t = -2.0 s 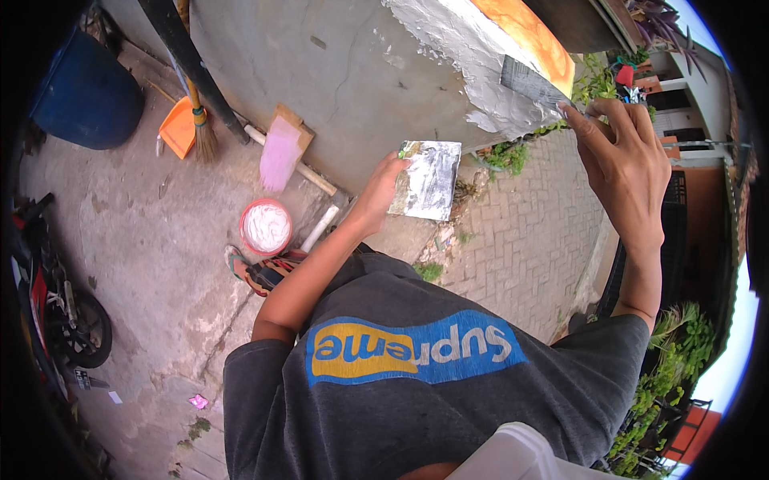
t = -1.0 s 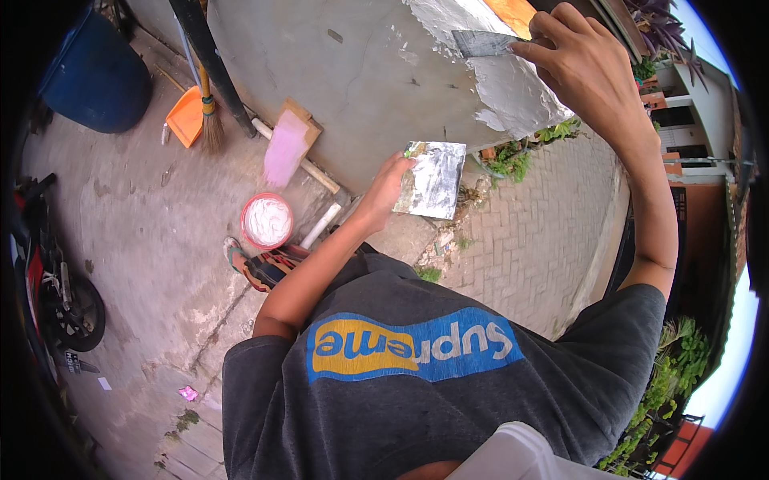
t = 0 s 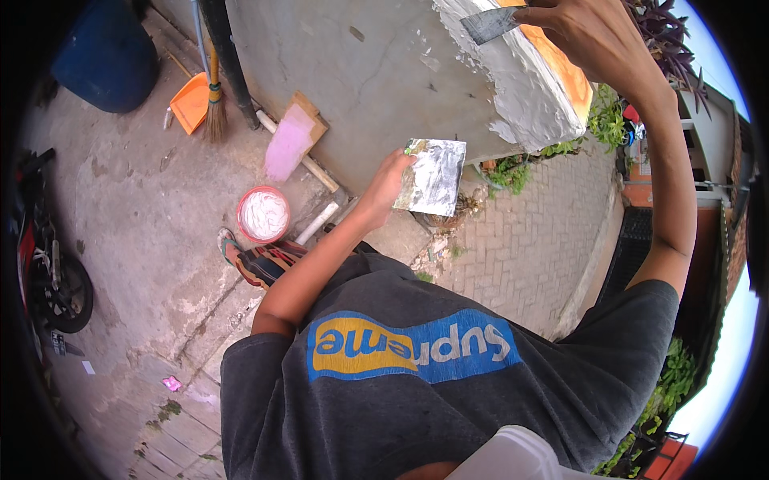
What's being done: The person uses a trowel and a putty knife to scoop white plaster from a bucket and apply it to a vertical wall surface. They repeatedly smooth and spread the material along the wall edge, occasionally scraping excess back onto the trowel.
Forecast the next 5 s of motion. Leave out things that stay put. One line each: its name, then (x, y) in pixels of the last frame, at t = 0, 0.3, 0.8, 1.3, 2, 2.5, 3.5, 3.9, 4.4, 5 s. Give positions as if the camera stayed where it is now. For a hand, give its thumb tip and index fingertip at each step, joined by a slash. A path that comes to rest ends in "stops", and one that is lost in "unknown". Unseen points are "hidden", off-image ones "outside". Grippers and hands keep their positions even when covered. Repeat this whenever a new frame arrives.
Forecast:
putty knife with wooden handle: (507, 19) (526, 30) (586, 69) (570, 95) (475, 159) (438, 119) (374, 208) (565, 161) (559, 78) (570, 98)
rectangular metal trowel plate: (430, 176) (430, 176) (431, 176) (412, 145) (387, 124) (374, 138) (320, 200) (377, 173) (418, 174) (414, 175)
left hand: (409, 156)/(421, 156) (411, 155)/(423, 154) (412, 155)/(423, 153) (397, 137)/(412, 140) (364, 98)/(380, 106) (351, 126)/(364, 120) (306, 190)/(315, 197) (356, 160)/(370, 158) (400, 159)/(412, 157) (399, 161)/(409, 162)
right hand: (548, 25)/(535, 23) (567, 42)/(550, 35) (622, 82)/(601, 65) (579, 127)/(568, 100) (478, 182)/(480, 162) (450, 142)/(445, 114) (393, 210)/(374, 200) (572, 192)/(568, 167) (608, 101)/(568, 77) (615, 115)/(584, 94)

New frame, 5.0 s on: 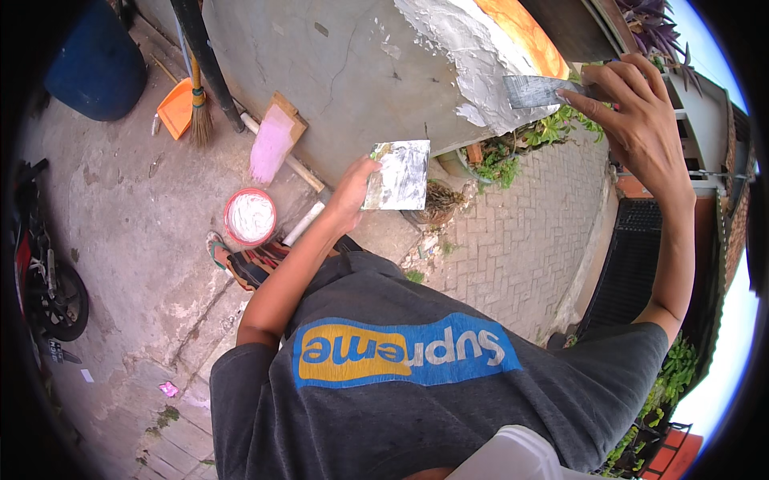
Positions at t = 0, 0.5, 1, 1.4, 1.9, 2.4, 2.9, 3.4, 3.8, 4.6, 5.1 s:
putty knife with wooden handle: (556, 91) (563, 84) (554, 75) (546, 65) (593, 116) (599, 131) (414, 166) (442, 185) (397, 234) (531, 190) (534, 154)
rectangular metal trowel plate: (396, 175) (397, 173) (398, 176) (402, 174) (395, 172) (395, 173) (379, 187) (337, 199) (333, 202) (373, 180) (392, 191)
left hand: (380, 161)/(391, 161) (377, 161)/(388, 161) (379, 160)/(391, 160) (384, 159)/(396, 158) (374, 159)/(386, 160) (375, 163)/(386, 160) (360, 166)/(373, 157) (324, 175)/(320, 154) (316, 184)/(320, 182) (360, 181)/(369, 168) (379, 190)/(387, 178)
right hand: (604, 108)/(570, 86) (613, 102)/(579, 83) (603, 96)/(571, 76) (605, 91)/(570, 69) (632, 140)/(604, 115) (634, 168)/(614, 141) (438, 193)/(428, 177) (464, 193)/(449, 180) (411, 224)/(392, 226) (534, 218)/(539, 198) (570, 190)/(550, 161)

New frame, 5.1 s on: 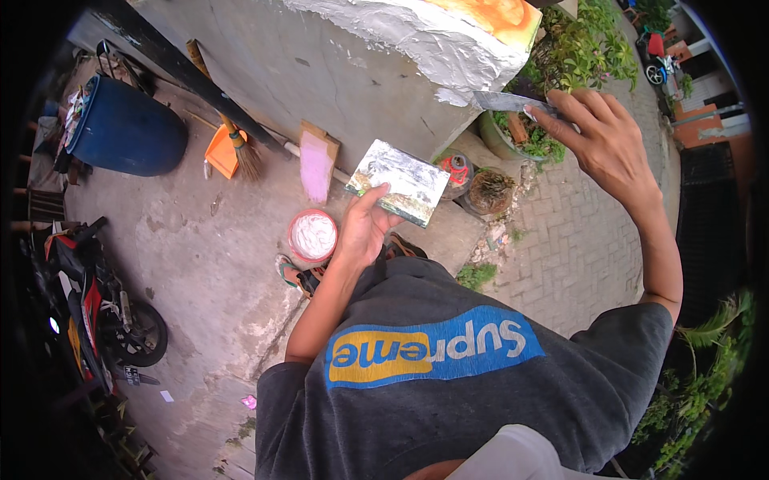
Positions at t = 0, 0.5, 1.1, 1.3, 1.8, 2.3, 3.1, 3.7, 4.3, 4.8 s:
putty knife with wooden handle: (520, 103) (525, 97) (524, 100) (549, 74) (507, 97) (449, 176) (419, 191) (346, 225) (303, 242) (320, 262)
rectangular metal trowel plate: (400, 181) (397, 181) (398, 180) (395, 179) (399, 177) (377, 194) (312, 191) (283, 272) (287, 282) (293, 291)
left hand: (384, 182)/(395, 171) (382, 181)/(392, 169) (383, 180)/(393, 168) (381, 181)/(391, 169) (384, 178)/(395, 165) (358, 171)/(379, 165) (295, 180)/(310, 175) (281, 248)/(293, 244) (287, 255)/(298, 255) (288, 265)/(300, 264)
right hand: (577, 132)/(537, 105) (581, 132)/(546, 98) (580, 134)/(545, 100) (604, 117)/(571, 82) (560, 126)/(530, 99) (480, 191)/(464, 177) (435, 196)/(421, 187) (347, 210)/(341, 220) (301, 227)/(297, 242) (316, 250)/(317, 260)

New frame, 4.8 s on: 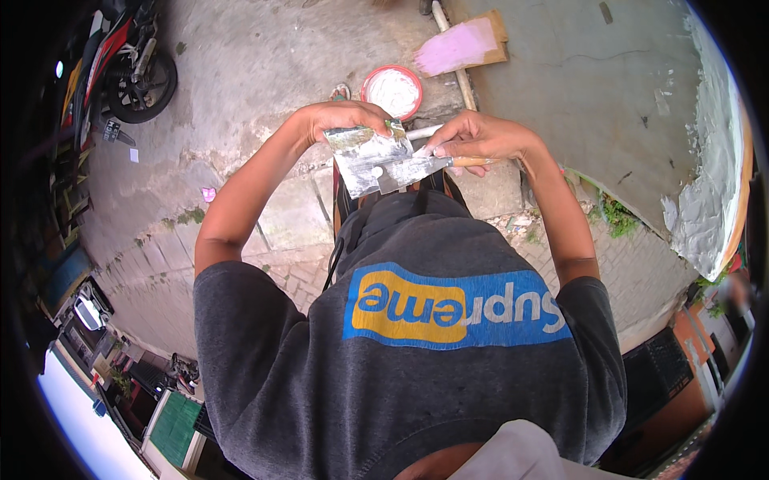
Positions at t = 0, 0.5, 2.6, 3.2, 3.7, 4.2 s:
putty knife with wooden handle: (430, 166) (425, 162) (415, 101) (434, 98) (381, 125) (424, 130)
rectangular metal trowel plate: (367, 160) (366, 160) (374, 125) (382, 119) (342, 152) (341, 138)
left hand: (387, 133)/(392, 136) (384, 134)/(385, 138) (380, 128)/(409, 149) (392, 121)/(408, 138) (357, 133)/(363, 141) (335, 140)/(328, 139)
right hand: (440, 153)/(426, 157) (436, 154)/(422, 157) (431, 107)/(417, 96) (447, 106)/(434, 99) (400, 127)/(387, 117) (427, 136)/(435, 132)

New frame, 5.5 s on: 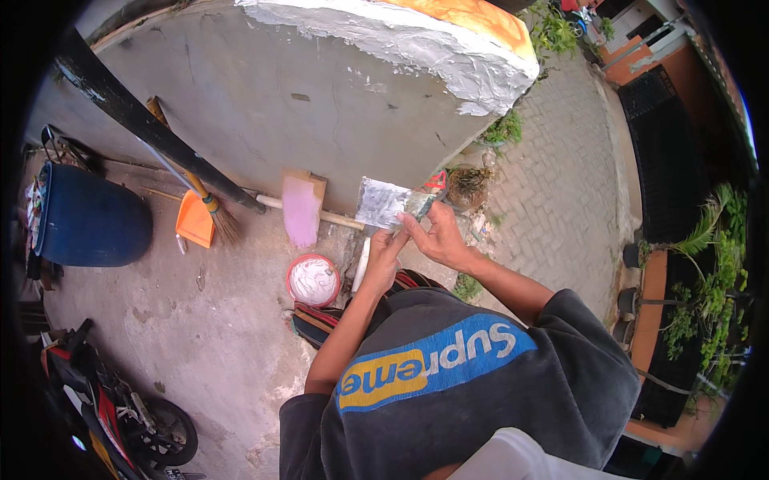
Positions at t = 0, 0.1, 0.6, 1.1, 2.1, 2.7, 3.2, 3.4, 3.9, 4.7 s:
rectangular metal trowel plate: (387, 204) (446, 176) (485, 140) (463, 104) (490, 75) (521, 49) (508, 113) (512, 110) (520, 82) (514, 61)
left hand: (407, 232)/(407, 216) (430, 228)/(426, 207) (421, 151)/(395, 128) (446, 132)/(391, 108) (447, 134)/(397, 104) (443, 135)/(397, 104) stops
right hand: (403, 216)/(405, 201) (455, 192)/(460, 179) (501, 153)/(511, 143) (479, 116)/(491, 109) (506, 75)/(535, 72) (537, 43)/(557, 44) (525, 112)/(540, 103) (528, 113)/(541, 106) (542, 83)/(555, 74) (531, 56)/(546, 49)

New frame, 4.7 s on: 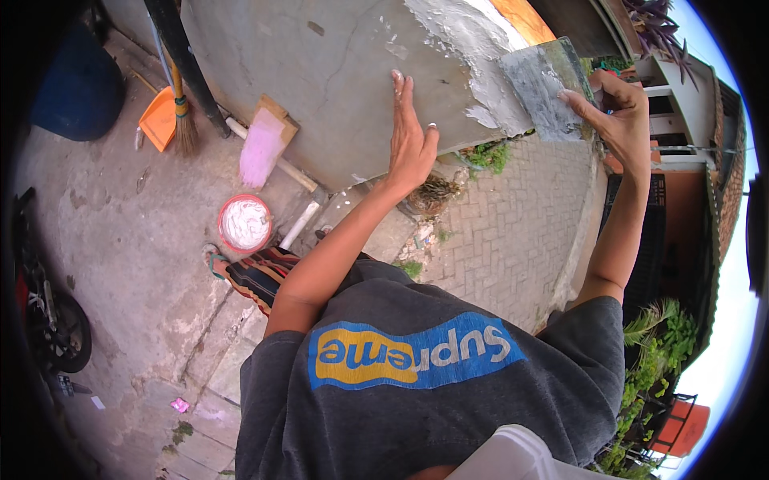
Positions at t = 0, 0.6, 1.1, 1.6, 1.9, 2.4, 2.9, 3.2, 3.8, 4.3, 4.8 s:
rectangular metal trowel plate: (549, 90) (548, 102) (544, 115) (583, 111) (551, 111) (519, 143) (554, 129) (594, 129) (528, 144) (594, 126) (581, 125)
right hand: (568, 94)/(586, 96) (574, 108)/(589, 105) (570, 121)/(590, 122) (598, 118)/(615, 125) (571, 120)/(590, 121) (538, 157)/(555, 153) (572, 141)/(591, 142) (605, 141)/(626, 149) (545, 155)/(565, 155) (607, 139)/(627, 149) (598, 133)/(613, 137)

